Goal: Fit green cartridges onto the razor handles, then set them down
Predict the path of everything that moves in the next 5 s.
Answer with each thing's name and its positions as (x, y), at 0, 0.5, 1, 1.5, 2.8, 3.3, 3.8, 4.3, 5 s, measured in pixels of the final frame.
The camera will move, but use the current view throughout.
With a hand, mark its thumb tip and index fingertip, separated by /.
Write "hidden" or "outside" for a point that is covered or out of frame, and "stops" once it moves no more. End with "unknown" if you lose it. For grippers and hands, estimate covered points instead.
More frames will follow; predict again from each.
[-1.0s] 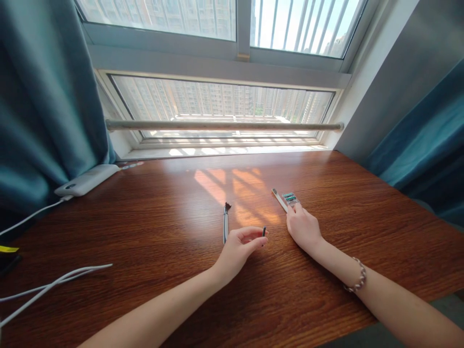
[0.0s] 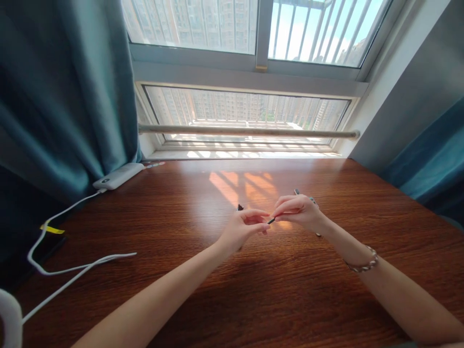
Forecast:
silver and black razor handle: (240, 208) (240, 208) (240, 208) (240, 208) (255, 223) (268, 212) (270, 228) stops
green razor cartridge: (271, 221) (268, 225) (266, 224) (275, 204) (269, 217) (279, 205) (279, 208) stops
left hand: (270, 227)/(272, 217) (267, 221)/(267, 212) (266, 221)/(265, 211) (243, 205)/(238, 206) (265, 213)/(270, 220) (273, 220)/(273, 223) (272, 219)/(274, 233) (274, 223)/(272, 236) (274, 223)/(272, 239)
right hand: (278, 221)/(274, 218) (272, 233)/(266, 218) (271, 233)/(263, 214) (274, 214)/(275, 198) (270, 228)/(267, 209) (286, 211)/(274, 200) (286, 215)/(271, 204) (286, 215)/(270, 206) (286, 216)/(270, 207)

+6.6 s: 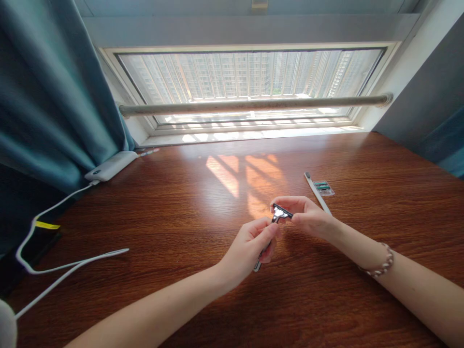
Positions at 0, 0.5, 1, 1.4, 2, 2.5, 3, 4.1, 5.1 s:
silver and black razor handle: (268, 239) (269, 234) (266, 235) (262, 227) (314, 199) (316, 198) (318, 200) (315, 203) (317, 204)
green razor cartridge: (283, 211) (287, 206) (266, 199) (254, 195) (305, 174) (306, 173) (310, 174) (311, 177) (311, 177)
white toothbrush: (320, 198) (320, 198) (320, 198) (320, 198) (320, 198) (320, 198) (320, 198) (402, 189) outside
clear pack of green cartridges: (323, 188) (323, 188) (323, 188) (324, 187) (324, 185) (376, 179) (388, 181) (394, 181) (389, 179)
left hand: (277, 224)/(277, 240) (283, 230)/(280, 227) (268, 216)/(274, 228) (267, 213)/(261, 224) (319, 189)/(318, 189) (317, 189)/(320, 192) (320, 192)/(322, 195) (325, 192)/(328, 198) (325, 191)/(327, 197)
right hand: (290, 220)/(274, 204) (289, 215)/(279, 201) (272, 218)/(273, 206) (301, 184)/(305, 197) (329, 196)/(325, 169) (384, 184)/(383, 160) (400, 187)/(396, 160) (391, 201)/(390, 208) (387, 182)/(393, 187)

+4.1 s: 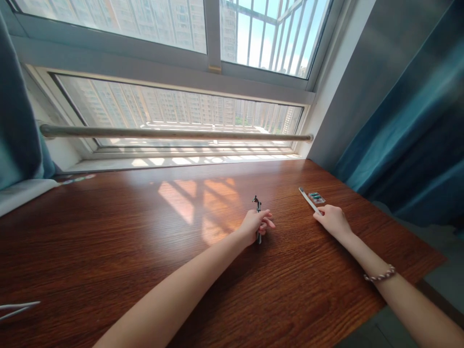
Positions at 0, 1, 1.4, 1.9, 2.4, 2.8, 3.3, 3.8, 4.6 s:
silver and black razor handle: (259, 221) (260, 222) (260, 220) (266, 219) (301, 202) (308, 204) (309, 205) (310, 203) (309, 211)
green razor cartridge: (255, 199) (255, 199) (254, 199) (256, 200) (292, 189) (298, 194) (299, 194) (300, 193) (297, 198)
left hand: (270, 211)/(272, 215) (270, 209)/(272, 215) (269, 208)/(272, 214) (268, 204)/(276, 213) (284, 216)/(286, 225) (285, 218)/(286, 226) (286, 218)/(286, 226) (286, 219)/(286, 226) (236, 252)/(236, 220)
right hand: (317, 213)/(318, 218) (316, 198)/(321, 202) (317, 197)/(322, 193) (267, 231)/(266, 228) (304, 209)/(302, 208) (312, 210)/(314, 213) (311, 211)/(313, 209) (316, 209)/(315, 207) (238, 256)/(237, 217)

